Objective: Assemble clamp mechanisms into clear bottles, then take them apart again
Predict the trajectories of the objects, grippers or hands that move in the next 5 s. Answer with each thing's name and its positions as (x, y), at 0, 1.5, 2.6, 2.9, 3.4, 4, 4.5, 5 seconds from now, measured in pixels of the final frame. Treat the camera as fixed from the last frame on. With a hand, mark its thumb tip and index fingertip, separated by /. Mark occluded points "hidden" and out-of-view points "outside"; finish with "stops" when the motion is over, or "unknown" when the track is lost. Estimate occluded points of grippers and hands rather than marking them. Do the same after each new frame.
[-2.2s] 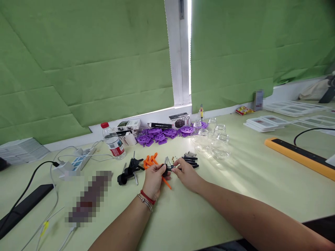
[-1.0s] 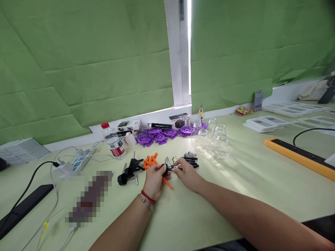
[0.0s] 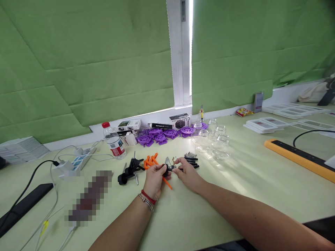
black pump head with metal rod: (165, 171) (161, 167) (143, 174) (138, 176) stops
orange lever handle: (167, 183) (165, 181) (140, 182) (134, 182) stops
black plastic tube: (172, 169) (170, 168) (188, 172) (189, 174) (190, 172) hidden hidden hidden
small metal spring: hidden hidden hidden (185, 178) (177, 175) stops
left hand: (168, 164)/(166, 167) (166, 163)/(161, 166) (163, 166)/(163, 171) (184, 178)/(184, 179) (175, 176)/(177, 178) (173, 176)/(174, 180) (171, 175)/(172, 180) (169, 175)/(171, 181)
right hand: (175, 169)/(176, 166) (175, 168)/(176, 164) (190, 172)/(193, 177) (190, 173)/(191, 178) (189, 173)/(191, 177) (181, 169)/(180, 171) (175, 170)/(172, 170) (171, 170)/(168, 171)

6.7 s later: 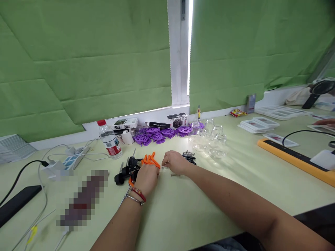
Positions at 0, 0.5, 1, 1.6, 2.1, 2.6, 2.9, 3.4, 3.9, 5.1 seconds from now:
small metal spring: (175, 175) (175, 175) (175, 175) (175, 175) (174, 174) (193, 150) (191, 151) hidden hidden hidden
left hand: (153, 175)/(156, 180) (154, 175)/(156, 179) (154, 175)/(157, 181) (158, 174)/(160, 181) (157, 175)/(160, 181) (158, 175)/(160, 182) (159, 175)/(161, 182) (159, 175)/(161, 182) (162, 175)/(164, 182) (194, 206)/(198, 195)
right hand: (166, 165)/(162, 167) (169, 170)/(166, 173) (188, 151)/(186, 153) (187, 153)/(184, 154) (177, 175)/(178, 175) (194, 149)/(194, 152) (192, 150)/(192, 154) (181, 172)/(175, 159) (184, 164)/(179, 154) (185, 163)/(180, 152)

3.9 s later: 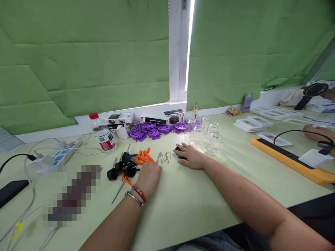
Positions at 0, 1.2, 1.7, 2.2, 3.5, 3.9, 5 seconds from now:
black pump head with metal rod: (130, 170) (130, 170) (131, 172) (138, 175) (158, 177) (154, 171) (154, 161)
orange lever handle: (126, 180) (126, 180) (128, 183) (137, 187) (144, 194) (141, 186) (147, 177)
left hand: (156, 172)/(158, 178) (185, 204)/(191, 193) unknown
right hand: (178, 161)/(174, 151) (179, 160)/(175, 148) (138, 175)/(139, 169) (145, 172)/(147, 177) (164, 172)/(162, 177) (165, 176)/(164, 177) (156, 158)/(162, 164)

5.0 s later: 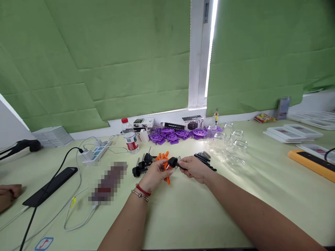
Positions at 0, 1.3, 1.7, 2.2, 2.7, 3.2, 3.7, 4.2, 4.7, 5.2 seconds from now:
black pump head with metal rod: (173, 162) (172, 162) (138, 153) (142, 158) hidden hidden hidden (143, 158) stops
orange lever handle: (167, 176) hidden (170, 169) (180, 166) (178, 179) (182, 178) stops
black pump head with metal rod: (149, 160) (149, 160) (149, 160) (149, 160) (149, 160) (153, 159) (158, 157) (164, 156) (175, 160) (176, 179)
left hand: (174, 172)/(173, 164) (176, 163)/(174, 154) (140, 152)/(138, 149) (141, 154)/(141, 155) (149, 163)/(155, 153) (154, 164)/(158, 159) (157, 158)/(158, 158) (168, 154)/(166, 149) (181, 163)/(177, 156) (173, 174)/(176, 170)
right hand: (176, 160)/(181, 166) (177, 169)/(172, 166) (177, 170)/(173, 168) (177, 173)/(173, 172) (178, 177)/(174, 178) (177, 185)/(175, 183) (179, 182)/(175, 179) (188, 166)/(186, 166) (190, 167)/(188, 168) (185, 168)/(184, 168)

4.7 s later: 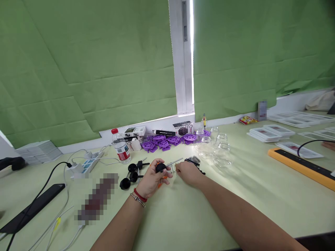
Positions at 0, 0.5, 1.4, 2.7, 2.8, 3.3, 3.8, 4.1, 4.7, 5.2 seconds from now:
black pump head with metal rod: (161, 168) (164, 186) (159, 186) (165, 188) stops
left hand: (167, 170)/(165, 163) (161, 182)/(164, 177) (165, 195)/(167, 176) (174, 184)/(170, 192) (173, 184)/(170, 192) stops
right hand: (181, 173)/(179, 175) (176, 174)/(175, 175) (178, 172)/(177, 174) (188, 177)/(192, 180) (188, 177)/(191, 178) (189, 178)/(191, 179) (188, 180)/(190, 179) stops

